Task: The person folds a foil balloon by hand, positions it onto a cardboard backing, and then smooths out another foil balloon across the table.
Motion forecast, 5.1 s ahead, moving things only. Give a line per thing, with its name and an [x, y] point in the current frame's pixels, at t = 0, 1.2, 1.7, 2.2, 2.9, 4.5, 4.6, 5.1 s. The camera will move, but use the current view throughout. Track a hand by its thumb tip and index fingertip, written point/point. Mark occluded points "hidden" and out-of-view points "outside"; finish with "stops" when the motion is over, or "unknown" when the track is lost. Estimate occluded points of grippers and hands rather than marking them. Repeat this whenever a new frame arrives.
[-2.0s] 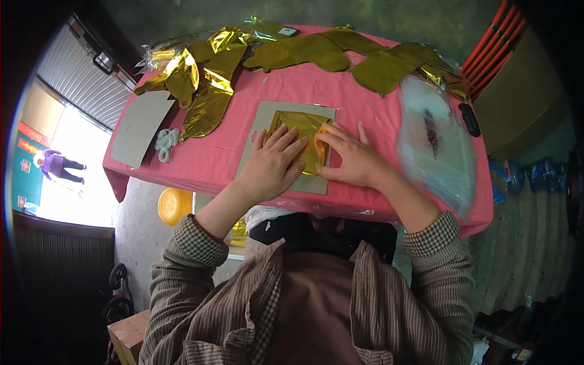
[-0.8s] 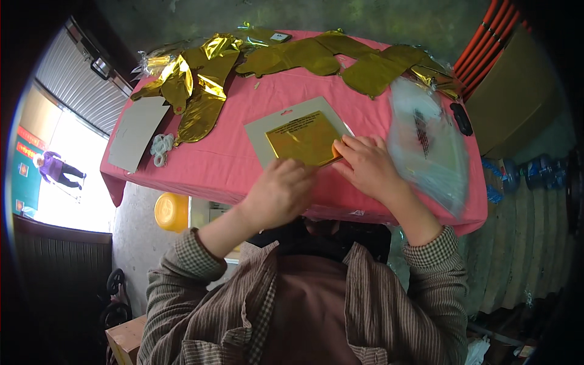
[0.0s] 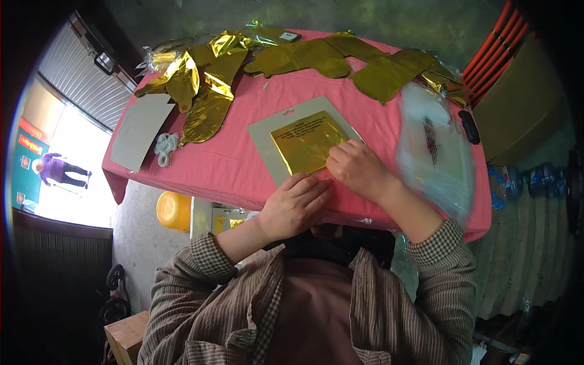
packaged folded gold balloon on cardboard backing: [305, 141] [306, 133] [305, 133] [302, 133] [303, 133] [317, 138] stops
thin clear plastic straw: hidden hidden hidden [370, 156] [360, 149] hidden hidden hidden
left hand: [319, 213]/[331, 189] [325, 164]/[326, 150] [324, 164]/[325, 152] [322, 157]/[320, 151] [322, 163]/[321, 154] [334, 207]/[344, 185] [329, 216]/[341, 194] [296, 163]/[302, 155]
right hand: [336, 168]/[340, 169] [434, 128]/[434, 129] [431, 118]/[431, 117] [384, 156]/[387, 151] [361, 158]/[372, 157] [367, 167]/[365, 158] [369, 166]/[368, 158] [332, 178]/[334, 172]

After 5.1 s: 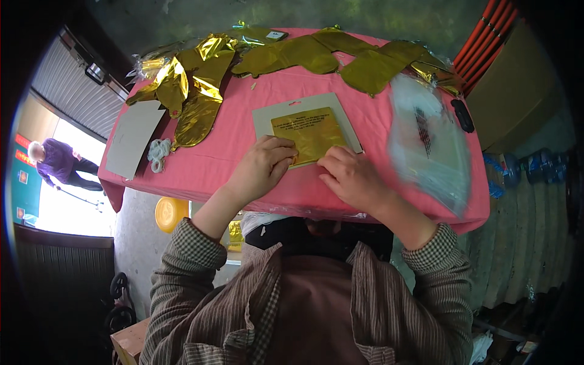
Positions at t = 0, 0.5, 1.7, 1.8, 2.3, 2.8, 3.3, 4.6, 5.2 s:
packaged folded gold balloon on cardboard backing: [307, 131] [309, 132] [308, 133] [308, 132] [310, 133] [309, 134] [302, 144] [297, 144] [296, 145]
left hand: [287, 160]/[293, 153] [284, 168]/[293, 157] [285, 168]/[303, 154] [286, 169]/[304, 157] [289, 169]/[306, 160] [288, 196]/[293, 182] [274, 194]/[273, 191] [245, 152]/[242, 138] [277, 127]/[259, 112]
right hand: [324, 174]/[326, 167] [316, 179]/[318, 176] [300, 182]/[300, 178] [304, 184]/[304, 180] [468, 214]/[469, 206] [386, 229]/[397, 222] [369, 197]/[366, 185] [352, 151]/[352, 144] [350, 153]/[349, 145]

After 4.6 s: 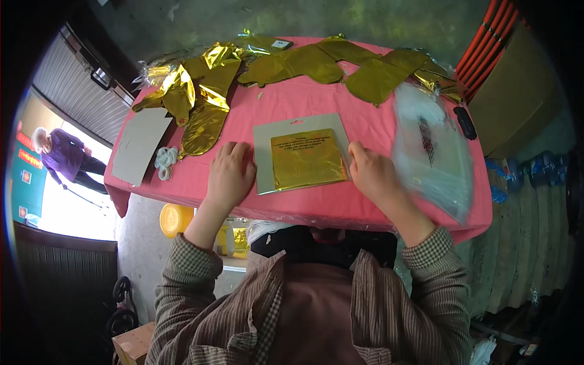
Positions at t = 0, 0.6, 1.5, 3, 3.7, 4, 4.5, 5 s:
packaged folded gold balloon on cardboard backing: [302, 154] [301, 155] [336, 113] [328, 117] [226, 185] [199, 254] hidden hidden
left hand: [251, 161]/[248, 148] [283, 137]/[265, 122] [283, 63]/[288, 67] [288, 129]/[293, 128] [184, 190]/[191, 176] [181, 252]/[187, 251] [212, 240]/[213, 240] [224, 176]/[229, 175]
right hand: [356, 161]/[356, 153] [354, 162]/[353, 154] [370, 141]/[365, 134] [369, 137]/[362, 140] [361, 152]/[351, 145] [360, 150]/[351, 148] [350, 158]/[343, 156] [408, 185]/[411, 167]

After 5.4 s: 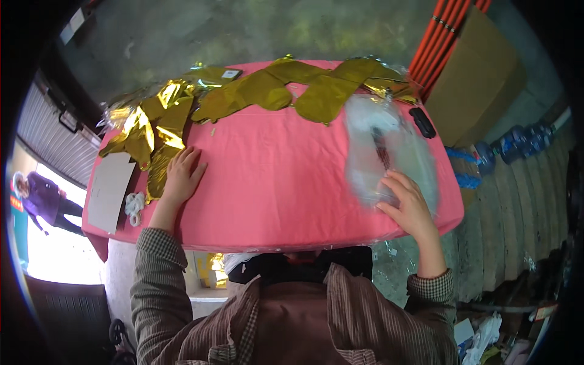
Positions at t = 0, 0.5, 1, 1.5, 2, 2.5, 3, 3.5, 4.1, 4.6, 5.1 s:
gold foil letter A balloon: [160, 130] [158, 131] [165, 128] [156, 123] [153, 121] [160, 122] [165, 123] [161, 126] stops
left hand: [202, 166]/[195, 151] [206, 148]/[205, 134] [205, 139]/[202, 128] [194, 135]/[186, 130] [179, 127]/[176, 132] [183, 123]/[178, 125] [180, 159]/[169, 147] [181, 166]/[173, 153] stops
right hand: [383, 206]/[387, 181] [388, 215]/[388, 178] [407, 194]/[406, 180] [408, 191]/[410, 187] [405, 199]/[412, 208] [397, 210]/[401, 207] [400, 201]/[408, 186] [403, 202]/[403, 180] [400, 202]/[402, 182] [402, 180]/[408, 160] [407, 176]/[409, 170]

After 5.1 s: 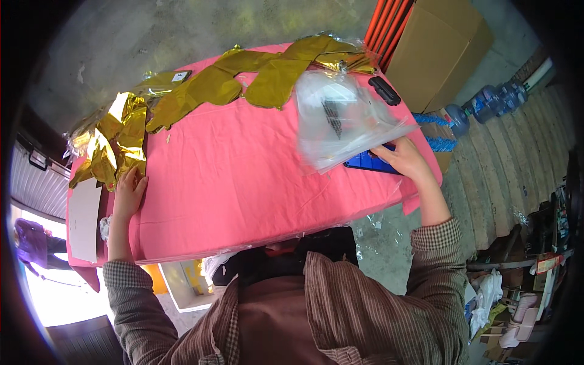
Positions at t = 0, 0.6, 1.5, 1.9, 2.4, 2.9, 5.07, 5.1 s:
gold foil letter A balloon: [119, 141] [119, 141] [119, 141] [119, 146] [119, 147] [120, 147] [115, 179] [121, 171]
left hand: [144, 179]/[134, 167] [146, 179]/[136, 169] [137, 205]/[135, 201] [133, 204]/[130, 199] [131, 206]/[130, 206] [114, 184]/[111, 192] [142, 169]/[139, 152] [140, 164]/[136, 146]
right hand: [373, 147]/[375, 141] [417, 147]/[418, 141] [244, 182]/[248, 176] [242, 180]/[244, 176] [243, 179]/[245, 176] [241, 176]/[242, 173] [137, 141]/[137, 145] [139, 142]/[139, 145]

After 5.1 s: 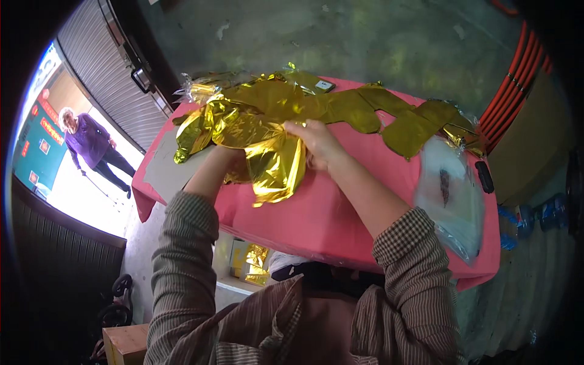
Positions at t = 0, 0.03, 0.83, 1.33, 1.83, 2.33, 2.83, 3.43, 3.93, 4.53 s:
gold foil letter A balloon: [251, 141] [260, 139] [355, 165] [344, 171] [347, 169] [350, 168] [347, 170] [356, 173] [356, 173] [320, 200]
flat gold foil letter balloon: [367, 108] [367, 108] [367, 108] [367, 108] [367, 108] [375, 111] [371, 110] [377, 108] [400, 140] [373, 163]
left hand: [271, 146]/[274, 131] [269, 141]/[273, 124] [269, 110]/[267, 95] [296, 221]/[299, 194] [313, 135]/[313, 126] [315, 127]/[316, 127] [330, 104]/[325, 101] [366, 118]/[357, 116] [345, 200]/[350, 183] [343, 185]/[347, 162]
right hand: [295, 125]/[291, 127] [297, 127]/[293, 129] [410, 207]/[410, 195] [362, 217]/[366, 185] unknown

